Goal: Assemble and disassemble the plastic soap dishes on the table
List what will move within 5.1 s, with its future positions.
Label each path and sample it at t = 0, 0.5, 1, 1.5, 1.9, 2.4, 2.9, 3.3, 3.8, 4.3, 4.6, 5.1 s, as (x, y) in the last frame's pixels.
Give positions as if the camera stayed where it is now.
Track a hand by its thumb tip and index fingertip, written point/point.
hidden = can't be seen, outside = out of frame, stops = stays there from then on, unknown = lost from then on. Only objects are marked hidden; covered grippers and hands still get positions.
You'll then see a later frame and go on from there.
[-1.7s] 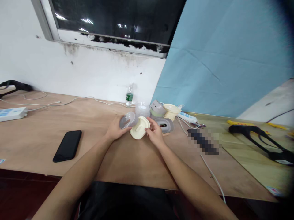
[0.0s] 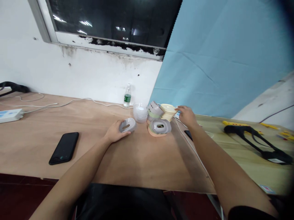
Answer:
grey slotted soap dish tray: (127, 126) (127, 126) (129, 126) (136, 128) (139, 129) (165, 121) (158, 124) (164, 122) (163, 125) stops
left hand: (129, 132)/(125, 121) (130, 132)/(125, 120) (131, 135)/(128, 120) (136, 139)/(132, 119) (137, 140)/(132, 119) (136, 137)/(131, 119) (134, 135)/(130, 121) (133, 136)/(130, 123) (133, 136)/(130, 124) (132, 138)/(128, 126) (132, 138)/(128, 128) (132, 139)/(128, 128)
right hand: (181, 114)/(174, 110) (182, 113)/(178, 107) (153, 131)/(150, 127) (143, 133)/(146, 123) (138, 138)/(137, 134) (158, 129)/(158, 131) (163, 132)/(158, 133) (165, 131)/(160, 129) (164, 134)/(159, 131) (147, 140)/(141, 139) (140, 144)/(136, 144) (140, 143)/(137, 143)

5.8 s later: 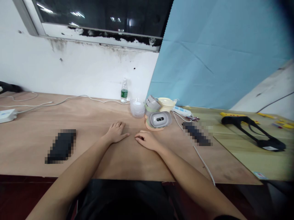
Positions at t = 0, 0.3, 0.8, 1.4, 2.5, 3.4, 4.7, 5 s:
cream soap dish base: (166, 102) (166, 102) (166, 102) (166, 102) (152, 101) (126, 133) (129, 136) (129, 136)
grey slotted soap dish tray: (160, 119) (160, 119) (160, 119) (160, 119) (160, 119) (160, 119) (129, 122) (132, 124)
left hand: (130, 134)/(126, 124) (129, 134)/(126, 124) (129, 134)/(125, 125) (129, 135)/(126, 126) (126, 126)/(121, 115) (118, 128)/(120, 123) unknown
right hand: (137, 138)/(135, 138) (137, 138)/(135, 138) (137, 138)/(135, 138) (150, 124)/(147, 123) (159, 109)/(160, 107) (140, 127)/(139, 125) (142, 127)/(141, 125) (143, 126)/(144, 118)

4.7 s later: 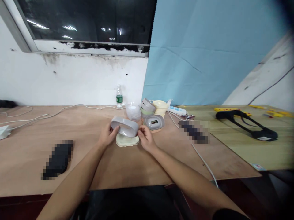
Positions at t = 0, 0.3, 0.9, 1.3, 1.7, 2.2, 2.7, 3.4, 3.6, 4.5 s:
grey slotted soap dish tray: (125, 126) (128, 128) (126, 138) (125, 134) stops
clear soap dish lid: (133, 109) (133, 109) (133, 109) (133, 109) (133, 109) (129, 104) (125, 126) (125, 132) stops
right hand: (139, 131)/(138, 128) (140, 129)/(140, 121) (133, 134)/(131, 131) (148, 105)/(150, 100) (144, 106)/(144, 102) (134, 110)/(131, 111) (137, 121)/(135, 120) (134, 128)/(132, 126) (134, 128)/(132, 126) (131, 130)/(132, 127)

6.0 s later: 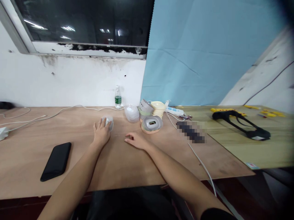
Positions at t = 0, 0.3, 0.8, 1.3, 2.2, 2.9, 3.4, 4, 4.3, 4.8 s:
grey slotted soap dish tray: (108, 124) (103, 121) (99, 120) stops
clear soap dish lid: (107, 120) (102, 119) (98, 118) stops
cream soap dish base: (158, 106) (158, 106) (158, 106) (158, 106) (132, 118) (127, 136) (128, 140) (128, 144) stops
grey slotted soap dish tray: (152, 123) (152, 123) (152, 123) (152, 123) (152, 123) (152, 123) (156, 121) (125, 130) (127, 130) (128, 134)
left hand: (109, 129)/(111, 122) (110, 128)/(109, 121) (103, 126)/(98, 118) (105, 122)/(101, 117) (116, 126)/(113, 117) (121, 132)/(121, 127) (121, 134)/(120, 132) (119, 129)/(116, 121) (119, 129)/(116, 122) (119, 132)/(121, 128)
right hand: (126, 140)/(125, 136) (126, 140)/(125, 136) (126, 139)/(125, 136) (165, 111)/(164, 110) (142, 124)/(144, 122) (136, 130)/(137, 127) (145, 124)/(147, 128) (136, 136)/(134, 134) (140, 130)/(137, 123) (135, 132)/(136, 130)

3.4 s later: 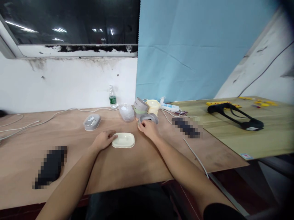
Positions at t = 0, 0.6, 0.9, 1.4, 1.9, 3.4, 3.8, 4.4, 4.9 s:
grey slotted soap dish tray: (149, 119) (116, 131) (118, 131) (122, 135) (122, 139) stops
clear soap dish lid: (126, 111) (126, 111) (126, 111) (126, 111) (126, 111) (118, 123) (121, 128) (122, 134) (122, 134)
left hand: (116, 135)/(116, 133) (113, 130)/(110, 122) (113, 130)/(111, 123) (114, 133)/(116, 128) (116, 135)/(118, 132) (112, 129)/(109, 120) (113, 129)/(111, 122) (114, 131)/(113, 134) (114, 131)/(114, 133)
right hand: (140, 123)/(142, 127) (129, 135)/(128, 134) (133, 129)/(131, 122) (130, 131)/(131, 130) (131, 136)/(130, 132) (128, 125)/(128, 121) (128, 126)/(128, 121) (128, 130)/(128, 129) (128, 130)/(128, 131)

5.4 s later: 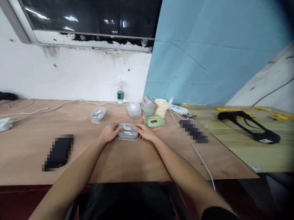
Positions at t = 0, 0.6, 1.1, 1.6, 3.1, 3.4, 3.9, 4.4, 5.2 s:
grey slotted soap dish tray: (127, 134) (122, 136) (121, 135) (121, 134) (112, 115) stops
clear soap dish lid: (127, 129) (121, 132) (121, 131) (121, 130) (112, 111) stops
cream soap dish base: (162, 103) (162, 103) (162, 103) (162, 103) (162, 103) (162, 103) (165, 102) (163, 99) (129, 127)
left hand: (122, 127)/(122, 125) (116, 121)/(115, 118) (117, 123)/(117, 121) (126, 139)/(124, 127) (111, 120)/(105, 112) (120, 126)/(119, 118) (124, 131)/(123, 124) (124, 132)/(123, 124) (123, 127)/(123, 122)
right hand: (134, 127)/(133, 127) (133, 129)/(135, 133) (130, 138)/(132, 133) (130, 135)/(131, 131) (158, 114)/(156, 112) (168, 110)/(169, 106) (166, 110)/(166, 108) (166, 107)/(168, 105) (136, 126)/(138, 127)

